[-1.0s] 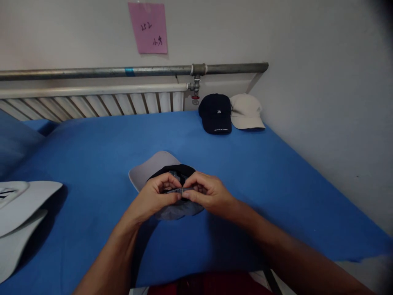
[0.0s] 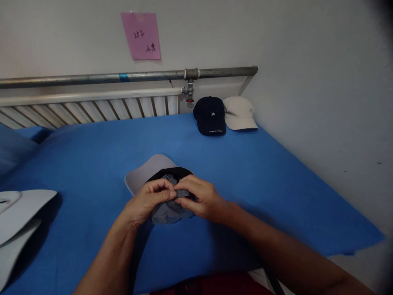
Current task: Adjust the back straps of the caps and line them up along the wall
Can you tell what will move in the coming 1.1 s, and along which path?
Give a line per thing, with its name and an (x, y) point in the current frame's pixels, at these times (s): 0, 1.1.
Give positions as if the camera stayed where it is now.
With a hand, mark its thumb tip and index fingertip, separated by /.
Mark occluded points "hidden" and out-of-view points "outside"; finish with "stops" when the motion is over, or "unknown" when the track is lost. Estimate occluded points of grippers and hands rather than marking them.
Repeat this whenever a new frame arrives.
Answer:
right hand: (179, 200)/(173, 193) (187, 198)/(175, 189)

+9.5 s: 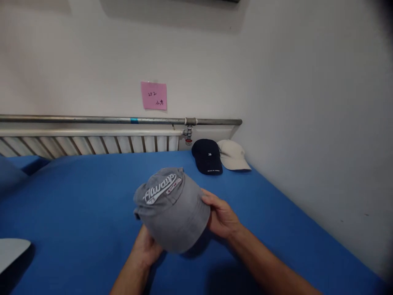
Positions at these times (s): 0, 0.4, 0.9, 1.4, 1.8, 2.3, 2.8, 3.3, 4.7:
gray baseball cap: (171, 208) (177, 147) (182, 158) stops
white CK logo cap: (11, 252) (11, 252) (11, 252) (11, 252) (11, 252) (11, 252) outside (172, 247) (172, 231)
left hand: (166, 206)/(174, 209) (175, 208)/(181, 216) (181, 212)/(184, 219) (182, 221)/(181, 222) (71, 256)/(67, 253) outside (42, 240)/(34, 241) (140, 202)/(137, 195) (150, 218)/(154, 214)
right hand: (199, 197)/(193, 191) (186, 154)/(188, 153) (192, 163)/(191, 164) (190, 211)/(188, 210) (185, 215)/(183, 215) (187, 220)/(184, 220) (189, 220)/(186, 221) (195, 225)/(195, 218) (200, 262)/(188, 265)

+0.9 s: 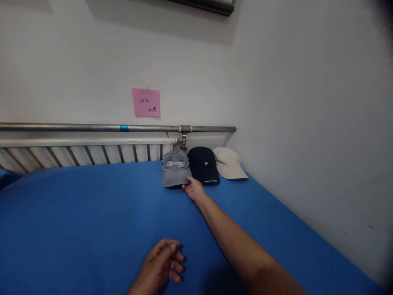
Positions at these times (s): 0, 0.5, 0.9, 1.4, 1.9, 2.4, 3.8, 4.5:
white CK logo cap: outside outside outside outside outside outside (166, 276) (171, 290)
left hand: (177, 239)/(180, 246) (178, 249)/(176, 250) outside outside outside (127, 230)/(123, 221) (139, 254)/(144, 245) (153, 274)/(156, 263)
right hand: (187, 173)/(186, 174) (187, 234)/(185, 232) (182, 241)/(179, 240) (184, 248)/(181, 247) (186, 248)/(183, 248) (195, 260)/(194, 249) outside (192, 249)/(182, 250)

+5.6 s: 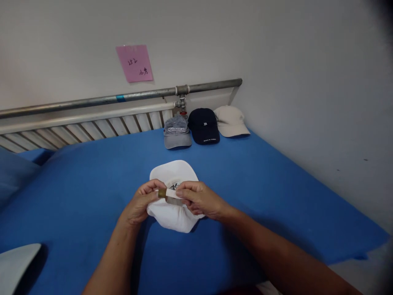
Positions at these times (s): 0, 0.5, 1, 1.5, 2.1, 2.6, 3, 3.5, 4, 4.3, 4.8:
left hand: (163, 192)/(164, 190) (165, 192)/(165, 191) (166, 192)/(166, 191) (167, 192)/(167, 190) (170, 201)/(169, 193) (150, 176)/(164, 189) (167, 198)/(166, 203) (174, 204)/(166, 206) (175, 204)/(168, 206) (174, 202)/(168, 205) (175, 204)/(174, 194)
right hand: (175, 191)/(179, 196) (175, 193)/(179, 198) (175, 193)/(179, 196) (178, 193)/(177, 192) (182, 201)/(180, 191) (181, 198)/(180, 193) (179, 201)/(177, 201) (174, 205)/(178, 206) (175, 204)/(179, 206) (174, 201)/(180, 206) (176, 198)/(182, 203)

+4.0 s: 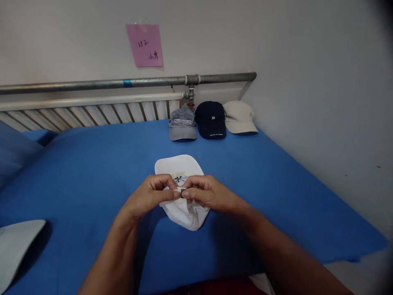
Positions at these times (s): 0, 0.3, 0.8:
left hand: (181, 193)/(174, 195) (181, 192)/(173, 194) (181, 194)/(180, 184)

